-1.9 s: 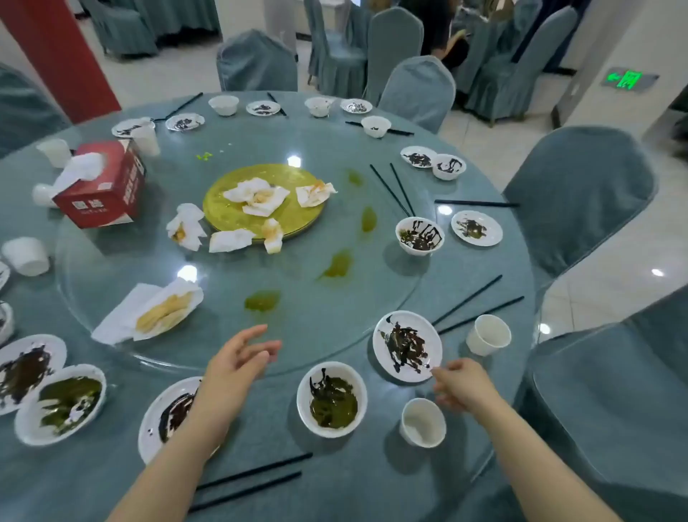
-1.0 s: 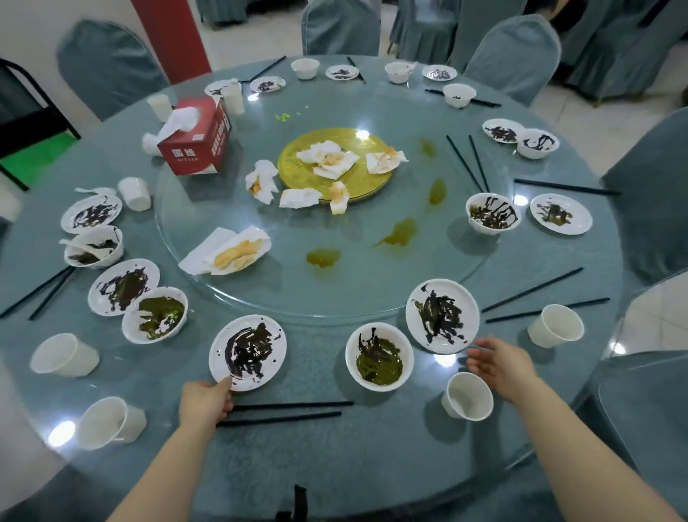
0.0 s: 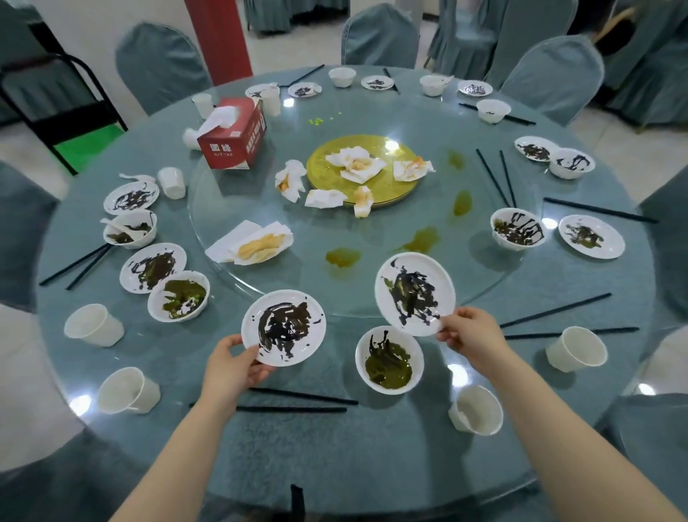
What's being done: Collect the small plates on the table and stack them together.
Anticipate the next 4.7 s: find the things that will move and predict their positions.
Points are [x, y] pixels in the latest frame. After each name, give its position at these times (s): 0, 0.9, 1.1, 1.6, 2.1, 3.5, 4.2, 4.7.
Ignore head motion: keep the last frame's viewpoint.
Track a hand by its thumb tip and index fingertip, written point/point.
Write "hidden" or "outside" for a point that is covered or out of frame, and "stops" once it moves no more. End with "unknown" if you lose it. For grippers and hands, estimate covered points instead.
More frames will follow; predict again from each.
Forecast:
small white sauce-stained plate: [415, 293] [106, 362] [2, 406] outside outside hidden hidden hidden
small white sauce-stained plate: [153, 268] [153, 268] [153, 268] [153, 268] [153, 267] outside outside outside
left hand: [256, 345]/[250, 338] [96, 385]/[87, 368] [2, 434]/outside outside outside outside outside outside
right hand: [441, 324]/[443, 321] [187, 353]/[191, 337] [115, 373]/[115, 361] [92, 325]/[91, 321] [170, 261]/[181, 261] outside outside outside

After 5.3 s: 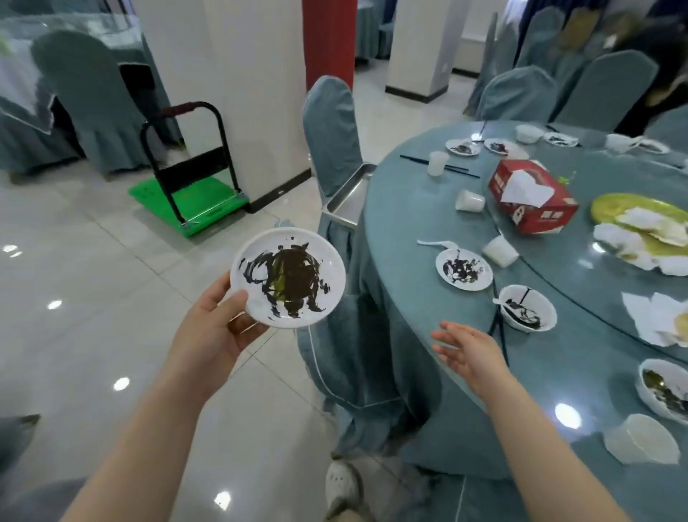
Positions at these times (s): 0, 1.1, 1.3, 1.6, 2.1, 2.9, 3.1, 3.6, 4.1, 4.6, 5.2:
small white sauce-stained plate: [288, 277] [257, 193] [213, 192] [191, 183] hidden hidden hidden hidden hidden hidden hidden
small white sauce-stained plate: [464, 269] [353, 214] [280, 197] [235, 190] [262, 146] [336, 103] [356, 101] [391, 101] [399, 105] [404, 103] [364, 84]
small white sauce-stained plate: [463, 147] [463, 147] [463, 147] [463, 147] [463, 147] [463, 147] [463, 147] [463, 147] [464, 146] [462, 130] [388, 84]
left hand: [246, 294]/[252, 269] [232, 208]/[237, 193] [202, 202]/[205, 188] [189, 182]/[195, 173] [238, 137]/[240, 130] [316, 90]/[322, 89] [339, 87]/[343, 87] [379, 88]/[382, 87] [389, 93]/[392, 92] [392, 90]/[396, 91] [353, 72]/[357, 69]
right hand: [446, 327]/[439, 328] [364, 230]/[363, 234] [295, 208]/[296, 210] [254, 193]/[257, 190] [278, 146]/[280, 140] [364, 124]/[365, 123] [393, 123]/[393, 123] [458, 146]/[460, 151] [460, 152]/[460, 160] [467, 133]/[467, 136] [399, 84]/[398, 85]

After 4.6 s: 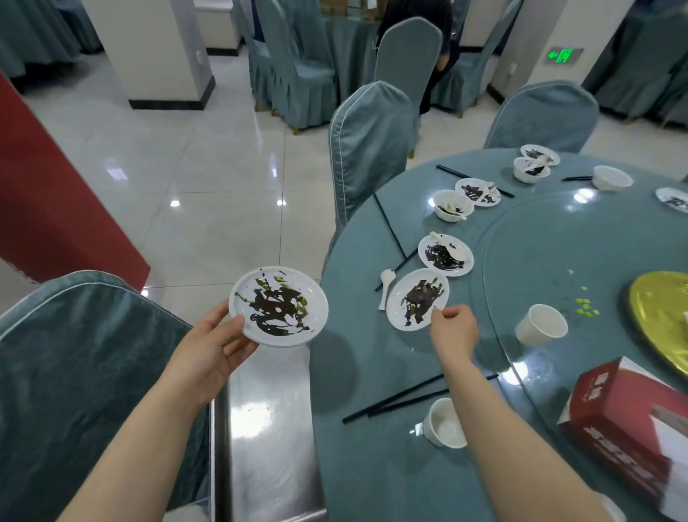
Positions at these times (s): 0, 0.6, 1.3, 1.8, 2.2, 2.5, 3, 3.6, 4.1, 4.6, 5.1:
small white sauce-stained plate: [278, 306] [129, 352] hidden hidden hidden hidden hidden hidden hidden hidden hidden
small white sauce-stained plate: [417, 299] [224, 315] outside outside [81, 158] [137, 105] [196, 85] [354, 115] [403, 133] [406, 147] [409, 119]
small white sauce-stained plate: [445, 254] [445, 254] [445, 254] [445, 254] [445, 254] [445, 254] [445, 254] [445, 254] [454, 252] [423, 195] [396, 161]
left hand: [247, 318]/[247, 298] [89, 369]/[99, 331] outside outside [42, 155]/[62, 145] [110, 99]/[127, 92] [175, 80]/[191, 76] [337, 107]/[349, 103] [389, 126]/[401, 125] [395, 142]/[408, 145] [395, 126]/[406, 128]
right hand: [438, 311]/[439, 315] [270, 326]/[268, 329] outside outside [144, 192]/[143, 189] [193, 165]/[193, 160] [254, 173]/[255, 169] [410, 257]/[406, 255] [437, 255]/[433, 259] [403, 202]/[401, 200] [404, 157]/[409, 156]

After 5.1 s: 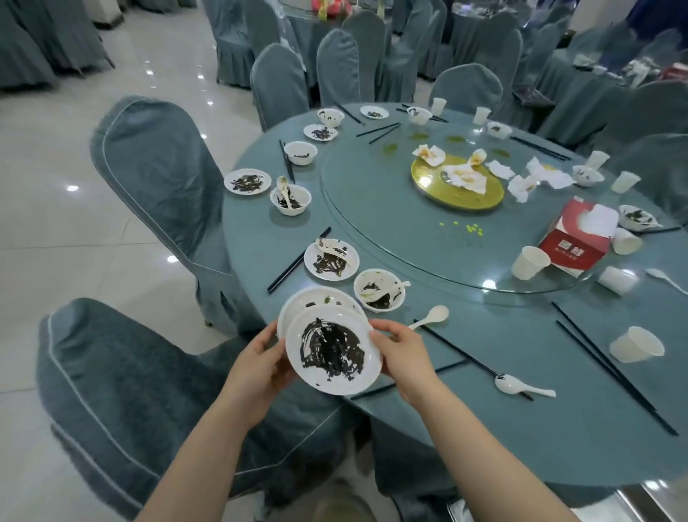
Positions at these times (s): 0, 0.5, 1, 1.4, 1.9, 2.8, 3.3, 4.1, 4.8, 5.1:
small white sauce-stained plate: [333, 349] [306, 281] [281, 272] [274, 282] [252, 276] outside outside hidden hidden hidden
small white sauce-stained plate: [331, 259] [331, 259] [333, 260] [333, 249] [323, 220] outside outside outside [134, 95] [146, 82]
left hand: [294, 336]/[294, 316] [275, 280]/[285, 278] [264, 283]/[256, 271] [258, 293]/[248, 283] [233, 293]/[223, 278] outside outside outside [108, 90]/[118, 86] [122, 78]/[129, 72]
right hand: [370, 333]/[364, 324] [335, 263]/[340, 281] [361, 254]/[362, 260] [354, 242]/[356, 241] [346, 226]/[351, 225] outside/[1, 353] outside [51, 187]/[54, 183] [239, 191]/[241, 197] [252, 190]/[247, 190]

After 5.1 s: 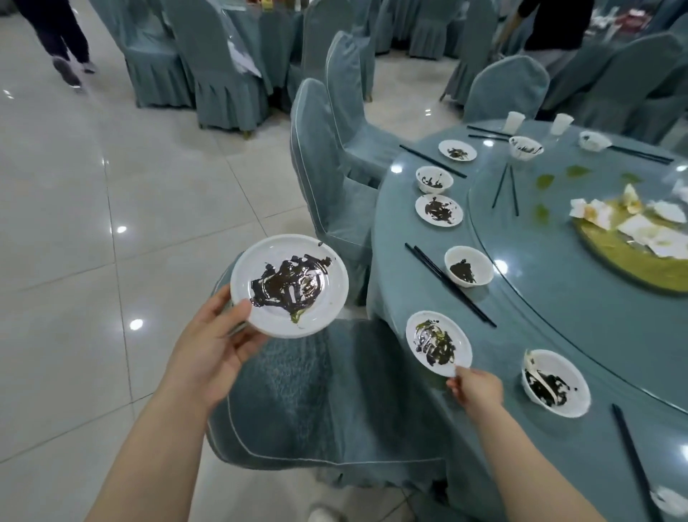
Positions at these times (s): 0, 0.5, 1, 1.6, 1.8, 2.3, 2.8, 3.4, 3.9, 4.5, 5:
small white sauce-stained plate: [289, 285] [202, 237] [95, 242] hidden hidden hidden hidden hidden hidden hidden hidden
small white sauce-stained plate: [439, 343] [308, 227] [137, 220] [176, 141] [202, 119] [306, 103] [367, 104] [386, 100] [394, 98] [409, 100] [405, 92]
small white sauce-stained plate: [439, 210] [439, 210] [439, 210] [439, 210] [439, 210] [439, 210] [439, 210] [449, 189] [455, 142] [458, 154] [453, 133]
left hand: [251, 304]/[252, 279] [167, 250]/[175, 229] [85, 228]/[99, 208] [145, 140]/[152, 130] [176, 122]/[183, 113] [288, 99]/[298, 94] [351, 100]/[359, 96] [372, 98]/[379, 93] [381, 97]/[387, 91] [395, 98]/[400, 93] [391, 91]/[396, 84]
right hand: [457, 370]/[455, 378] [333, 254]/[332, 259] [190, 221]/[180, 221] [213, 144]/[214, 149] [252, 140]/[252, 145] [356, 175]/[357, 177] [419, 212]/[414, 215] [437, 199]/[436, 204] [450, 152]/[450, 154] [466, 159]/[467, 165] [462, 139]/[464, 137]

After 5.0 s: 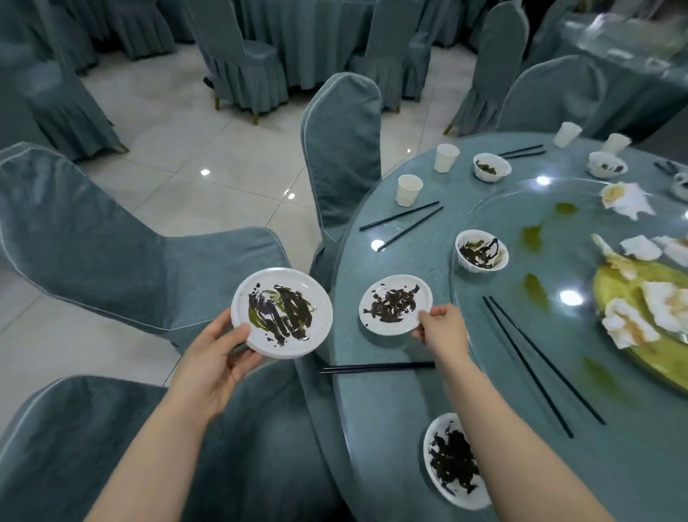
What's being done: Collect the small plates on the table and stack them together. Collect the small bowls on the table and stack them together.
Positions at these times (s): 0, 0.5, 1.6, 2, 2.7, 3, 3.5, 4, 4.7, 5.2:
small white sauce-stained plate: [282, 312] [235, 417] hidden hidden hidden hidden hidden hidden hidden hidden
small white sauce-stained plate: [396, 305] [348, 383] outside outside outside stops
small white sauce-stained bowl: [457, 461] [457, 461] [457, 461] [457, 461] [467, 446] [488, 451] outside hidden hidden hidden
left hand: [249, 328]/[249, 307] [194, 427]/[205, 390] outside outside [436, 459]/[439, 462] [460, 458]/[467, 458] outside/[588, 514] outside outside outside
right hand: [422, 314]/[427, 314] [393, 447]/[398, 447] outside outside outside outside outside outside outside outside

